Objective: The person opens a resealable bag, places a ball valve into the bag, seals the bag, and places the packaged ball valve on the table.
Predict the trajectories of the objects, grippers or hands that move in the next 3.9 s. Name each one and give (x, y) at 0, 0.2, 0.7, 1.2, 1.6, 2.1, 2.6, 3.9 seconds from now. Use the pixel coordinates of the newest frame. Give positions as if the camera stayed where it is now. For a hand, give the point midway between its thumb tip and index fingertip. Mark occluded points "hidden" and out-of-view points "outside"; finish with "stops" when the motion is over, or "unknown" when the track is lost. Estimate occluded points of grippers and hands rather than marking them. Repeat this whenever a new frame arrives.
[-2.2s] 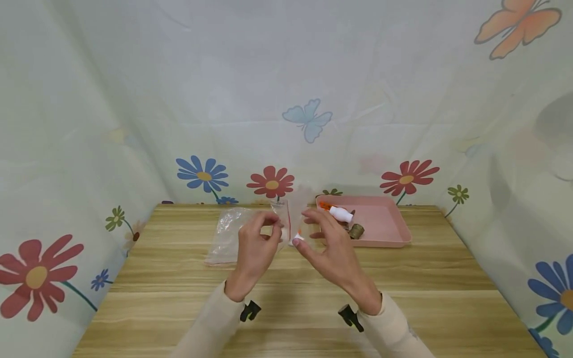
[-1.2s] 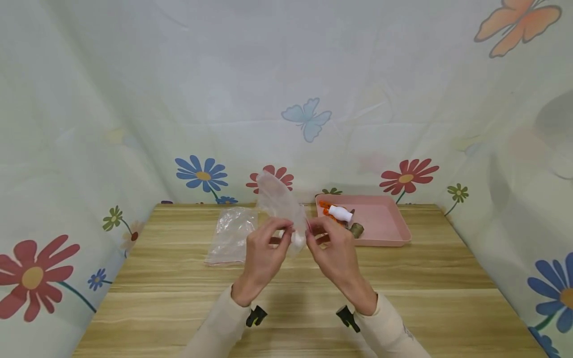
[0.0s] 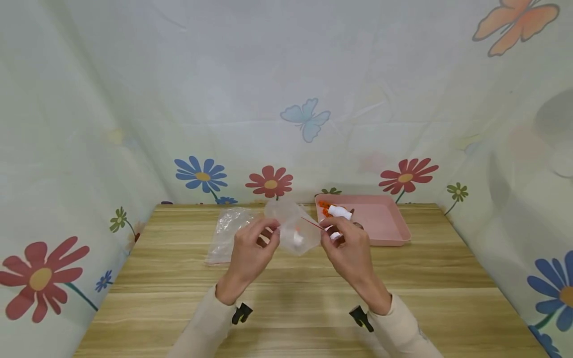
clear resealable bag with red strip: (293, 226) (294, 231) (292, 250) (288, 253) stops
right hand: (327, 227) (326, 229) (317, 237) (339, 214) (352, 206) (345, 208) (331, 207) (336, 215)

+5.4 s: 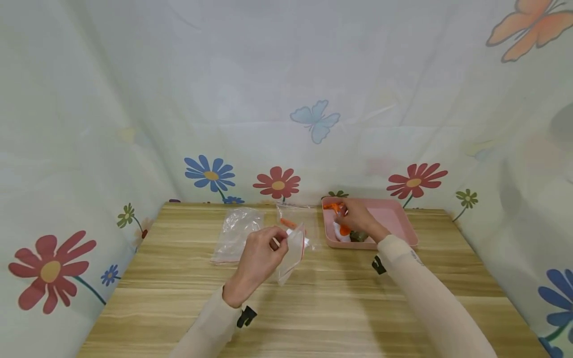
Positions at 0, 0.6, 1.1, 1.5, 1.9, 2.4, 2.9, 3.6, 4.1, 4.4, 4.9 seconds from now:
white ball valve with orange handle: (343, 228) (342, 224) (338, 219) (334, 218) (325, 214) (310, 217) (306, 225) (302, 236) (301, 245) (300, 251) (296, 263)
left hand: (292, 239) (291, 236) (292, 234) (291, 231) (291, 230) (292, 228) (294, 226) (298, 227) (301, 230) (301, 233) (296, 227)
right hand: (335, 210) (345, 212) (344, 209) (343, 206) (339, 208) (326, 215) (319, 223) (309, 232) (309, 239) (312, 241) (307, 231)

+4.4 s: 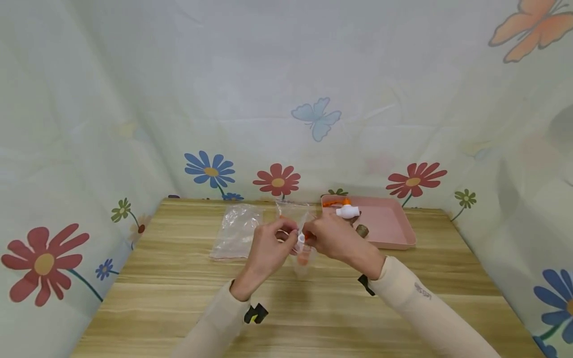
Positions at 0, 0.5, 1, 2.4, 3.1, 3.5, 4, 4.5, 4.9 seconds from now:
clear resealable bag with red strip: (302, 255) (299, 258) (289, 259) (291, 257) (300, 245) (306, 244) (310, 248) (307, 256) (305, 256)
white ball valve with orange handle: (302, 248) (297, 260) (286, 263) (289, 262) (301, 257) (308, 256) (307, 262) (309, 272) (306, 270)
left hand: (302, 229) (298, 224) (292, 222) (292, 223) (282, 218) (286, 215) (294, 217) (310, 225) (312, 232)
right hand: (313, 238) (309, 228) (319, 225) (311, 236) (318, 222) (322, 221) (322, 223) (316, 229) (315, 232)

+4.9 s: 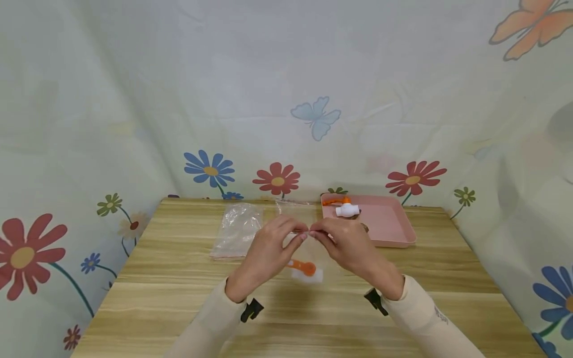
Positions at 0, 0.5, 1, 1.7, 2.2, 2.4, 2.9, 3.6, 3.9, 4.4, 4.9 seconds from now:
white ball valve with orange handle: (305, 271) (302, 278) (306, 271) (306, 273) (308, 276) (307, 276) (308, 279) (311, 279) (315, 279) (316, 280) (317, 274)
left hand: (311, 233) (311, 236) (308, 237) (305, 240) (301, 244) (301, 244) (298, 247) (293, 250) (291, 251) (289, 251) (285, 251)
right hand: (314, 233) (313, 237) (317, 235) (318, 236) (320, 238) (321, 238) (325, 240) (326, 239) (327, 238) (329, 236) (334, 234)

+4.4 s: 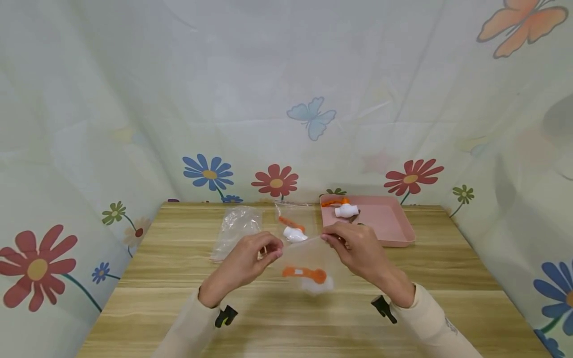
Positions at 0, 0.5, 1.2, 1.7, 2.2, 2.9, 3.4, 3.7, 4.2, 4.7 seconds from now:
clear resealable bag with red strip: (306, 266) (306, 261) (306, 263) (304, 261) (302, 263) (303, 263) (306, 261) (309, 260) (306, 262) (303, 280)
white ball valve with orange handle: (313, 279) (313, 274) (313, 277) (310, 274) (308, 278) (309, 277) (314, 274) (316, 273) (310, 277) (296, 292)
left hand: (287, 252) (283, 252) (289, 250) (302, 245) (309, 242) (298, 244) (292, 245) (287, 250) (282, 249) (281, 260)
right hand: (325, 235) (330, 234) (327, 235) (322, 235) (315, 238) (321, 234) (327, 233) (330, 232) (334, 233) (335, 252)

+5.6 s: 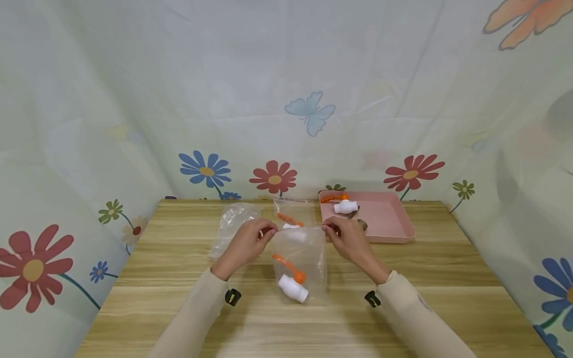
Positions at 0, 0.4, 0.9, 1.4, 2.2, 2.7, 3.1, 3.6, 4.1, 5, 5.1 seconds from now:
clear resealable bag with red strip: (300, 265) (300, 258) (299, 249) stops
white ball valve with orange handle: (292, 282) (294, 276) (296, 266) stops
clear resealable bag with red strip: (235, 230) (235, 230) (235, 230) (235, 230) (235, 230) (235, 230) (235, 230) (235, 230) (235, 230) (247, 222) (252, 217)
left hand: (282, 231) (284, 223) (285, 217) (285, 216) (285, 219) (268, 229) (253, 242) (245, 250) (242, 250) (246, 226) (251, 225)
right hand: (326, 226) (324, 220) (323, 214) (322, 214) (327, 209) (319, 224) (311, 239) (303, 250) (301, 252) (299, 239) (297, 239)

